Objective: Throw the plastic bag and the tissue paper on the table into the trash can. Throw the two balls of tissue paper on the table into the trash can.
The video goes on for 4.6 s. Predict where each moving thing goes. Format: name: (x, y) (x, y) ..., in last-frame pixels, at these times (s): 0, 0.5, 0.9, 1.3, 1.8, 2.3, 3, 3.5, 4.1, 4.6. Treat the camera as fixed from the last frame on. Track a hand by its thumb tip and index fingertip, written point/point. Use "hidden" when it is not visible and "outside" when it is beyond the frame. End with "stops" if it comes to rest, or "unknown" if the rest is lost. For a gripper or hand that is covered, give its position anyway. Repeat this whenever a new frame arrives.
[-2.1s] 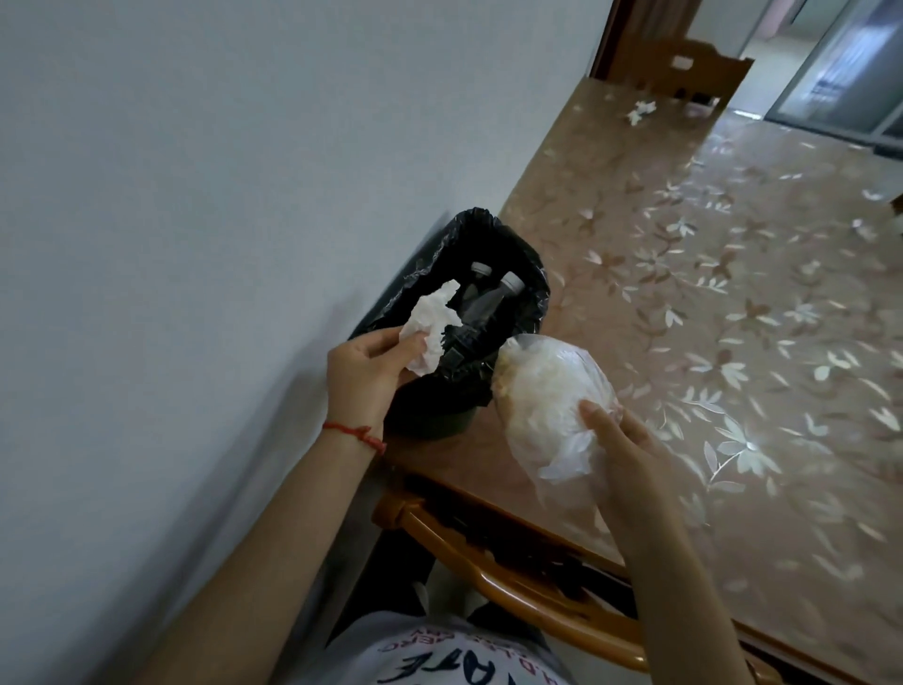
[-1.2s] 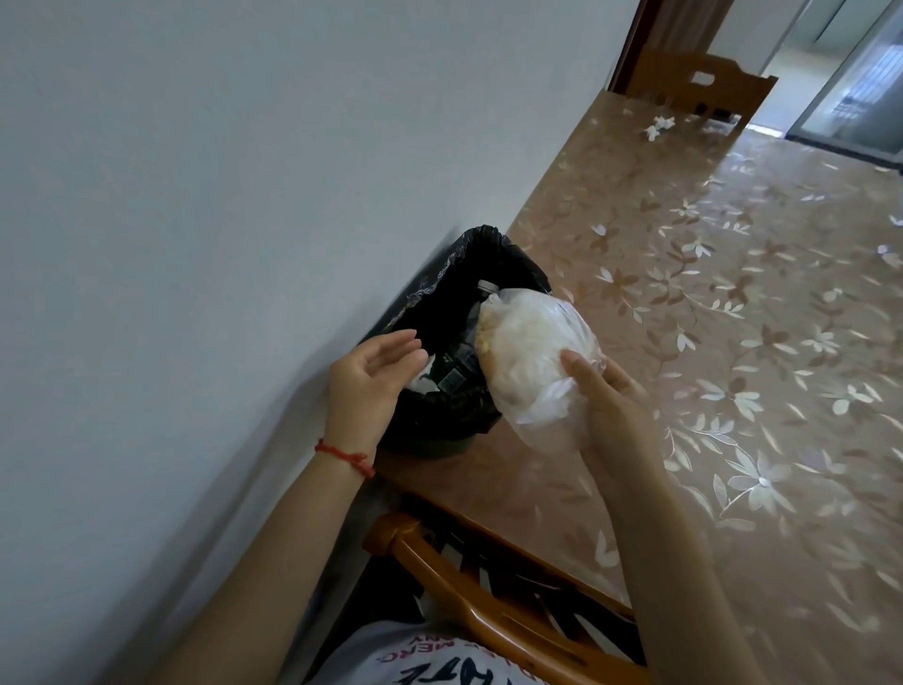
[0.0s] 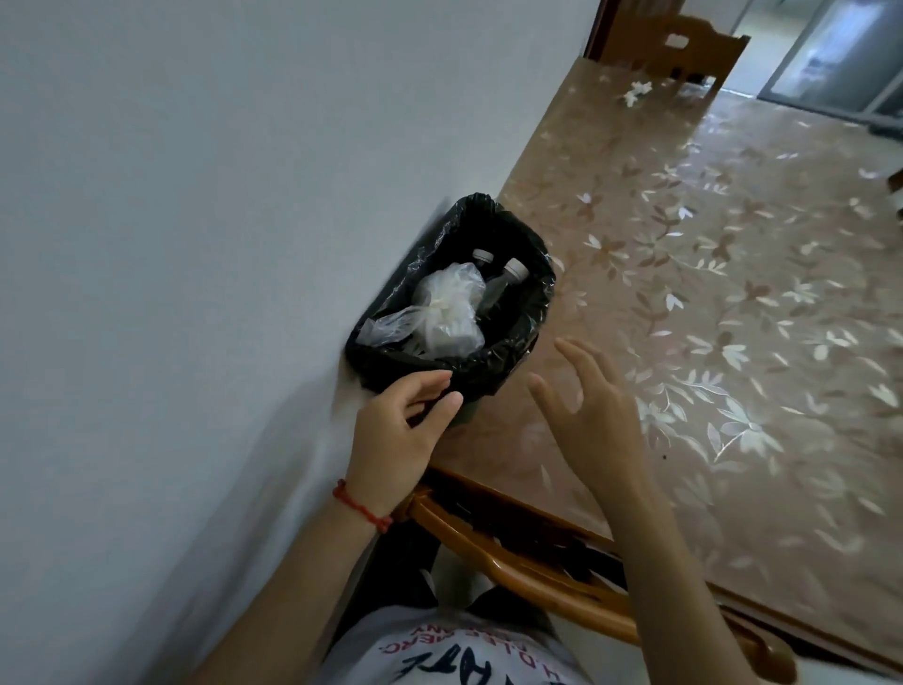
left hand: (460, 393)/(460, 369) (590, 482)/(575, 434) (780, 597)/(762, 537) outside outside outside outside outside outside outside
right hand: (530, 375)/(554, 335) (658, 496)/(694, 464) outside outside outside outside outside outside outside outside

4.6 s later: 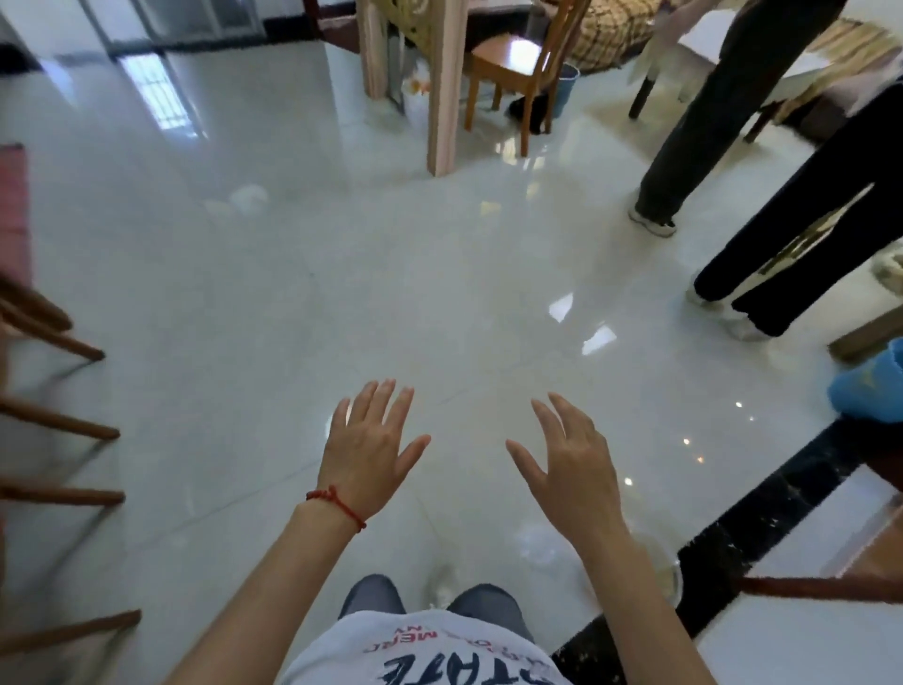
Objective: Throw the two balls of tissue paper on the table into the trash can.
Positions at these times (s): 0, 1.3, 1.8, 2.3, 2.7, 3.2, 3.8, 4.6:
left hand: (426, 415)/(400, 412) (218, 195)/(199, 203) (197, 90)/(187, 118) (153, 35)/(138, 49) (121, 13)/(110, 29) outside outside outside
right hand: (514, 439)/(535, 414) (274, 185)/(285, 166) (255, 87)/(267, 81) (199, 34)/(208, 27) outside outside outside outside

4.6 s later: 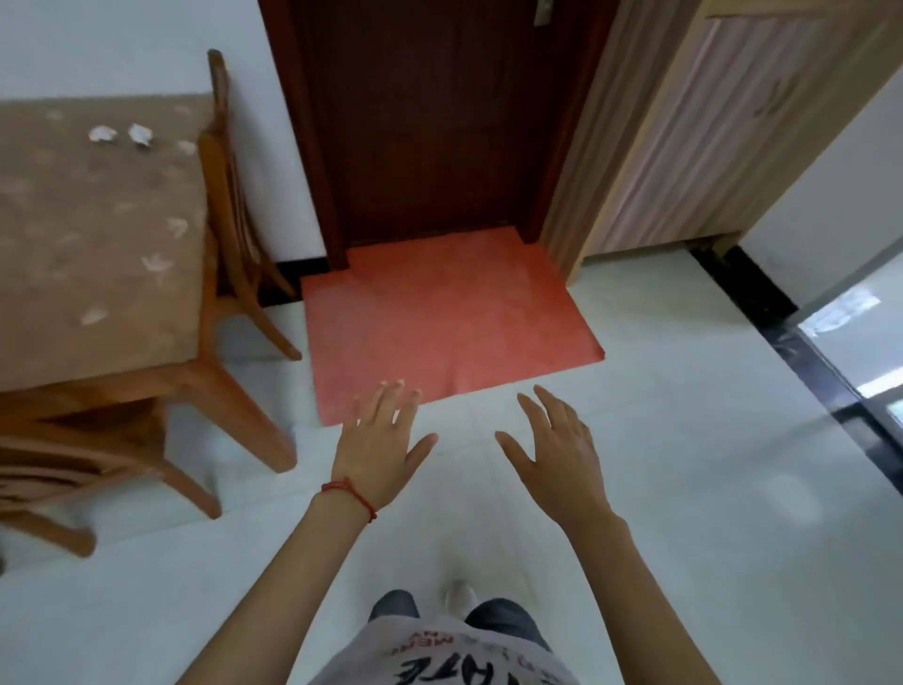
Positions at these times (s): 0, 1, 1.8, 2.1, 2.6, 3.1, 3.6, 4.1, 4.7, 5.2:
left hand: (432, 417)/(405, 417) (348, 192)/(329, 204) (312, 91)/(296, 116) (296, 72)/(280, 94) (243, 41)/(233, 69) (194, 47)/(190, 85) (191, 77)/(175, 100) (150, 100)/(123, 113) (142, 120)/(139, 139) (146, 127)/(145, 135)
right hand: (498, 432)/(520, 396) (387, 196)/(399, 181) (347, 88)/(349, 79) (327, 69)/(328, 60) (272, 38)/(272, 29) (207, 27)/(197, 33) (186, 49)/(165, 47) (142, 57)/(122, 56) (137, 62)/(123, 64) (136, 68)/(122, 72)

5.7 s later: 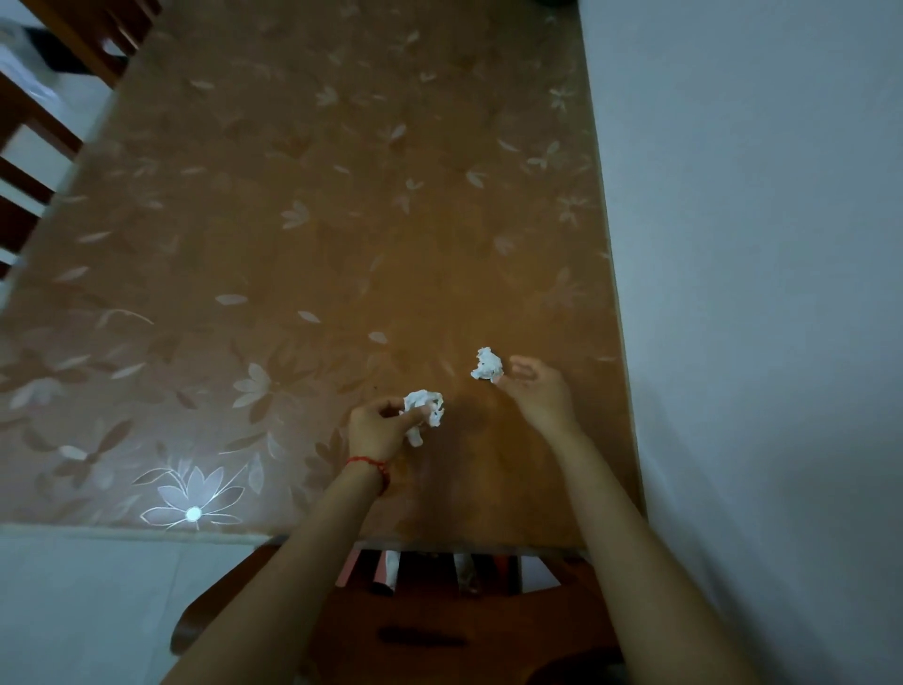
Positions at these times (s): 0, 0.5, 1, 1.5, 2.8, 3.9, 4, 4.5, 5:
larger white tissue ball: (422, 412) (380, 427) (373, 432) (298, 443) outside outside outside outside outside
smaller white tissue ball: (487, 364) (486, 360) (471, 381) (414, 383) outside outside outside outside outside
left hand: (428, 407)/(419, 407) (385, 425)/(377, 425) (375, 429)/(370, 432) (303, 442)/(295, 447) outside outside outside outside outside
right hand: (491, 377)/(507, 359) (468, 375)/(479, 359) (457, 383)/(459, 379) (397, 387)/(399, 380) outside outside outside outside outside

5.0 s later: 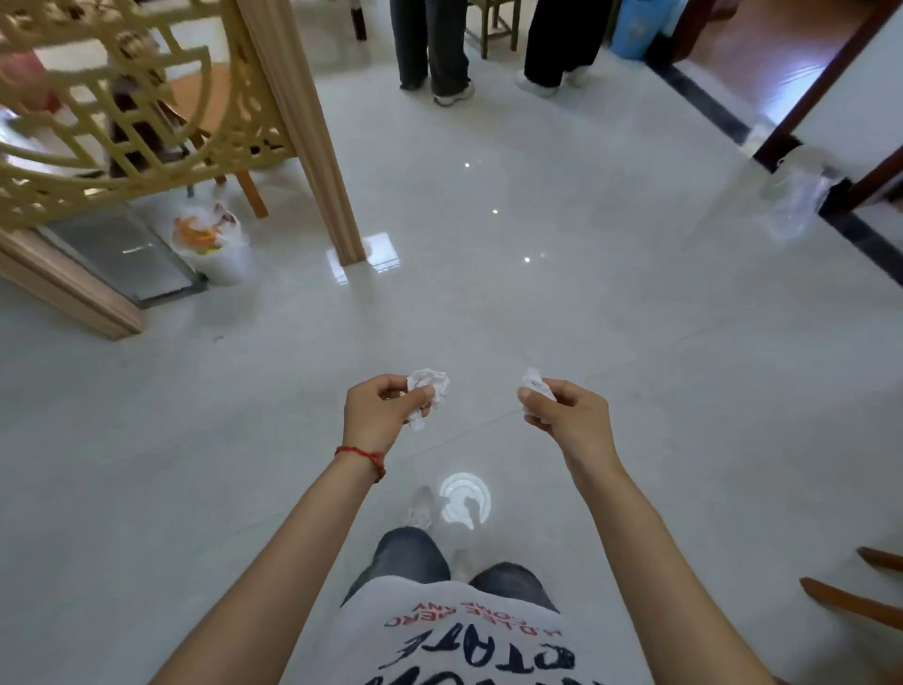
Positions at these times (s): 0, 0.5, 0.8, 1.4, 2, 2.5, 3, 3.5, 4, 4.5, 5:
larger white tissue ball: (427, 390) (538, 311) (603, 316) (769, 294) outside outside outside outside outside outside outside
smaller white tissue ball: (535, 390) (621, 356) (678, 385) (854, 350) outside outside outside outside outside outside outside
left hand: (430, 387)/(426, 389) (537, 314)/(531, 314) (601, 319)/(599, 315) (769, 295)/(755, 296) outside outside outside outside outside outside outside
right hand: (520, 388)/(522, 386) (607, 350)/(611, 348) (669, 375)/(674, 376) (847, 338)/(847, 342) outside outside outside outside outside outside outside

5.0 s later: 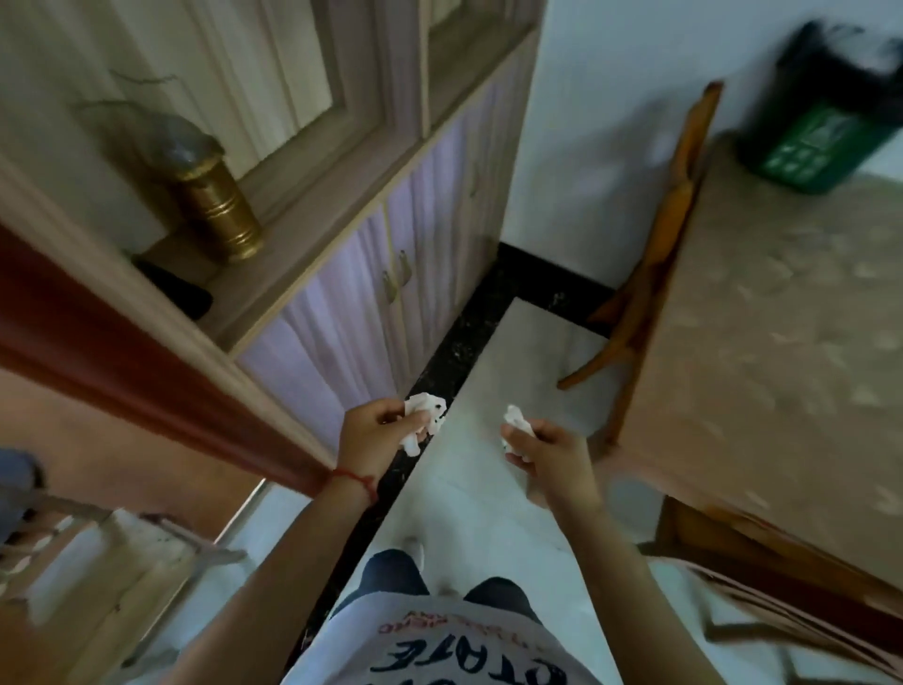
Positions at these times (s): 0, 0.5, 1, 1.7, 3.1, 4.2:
larger white tissue ball: (425, 417) (464, 337) (518, 241) (570, 107) (739, 63) (866, 13)
smaller white tissue ball: (516, 427) (550, 370) (589, 256) (624, 122) (774, 75) (902, 22)
left hand: (425, 412)/(419, 421) (468, 335)/(465, 339) (519, 240)/(518, 238) (570, 109)/(570, 105) (739, 65)/(741, 59) (869, 18)/(868, 10)
right hand: (501, 426)/(503, 429) (539, 364)/(536, 370) (579, 249)/(579, 253) (617, 118)/(618, 116) (769, 69)/(770, 72) (898, 18)/(897, 18)

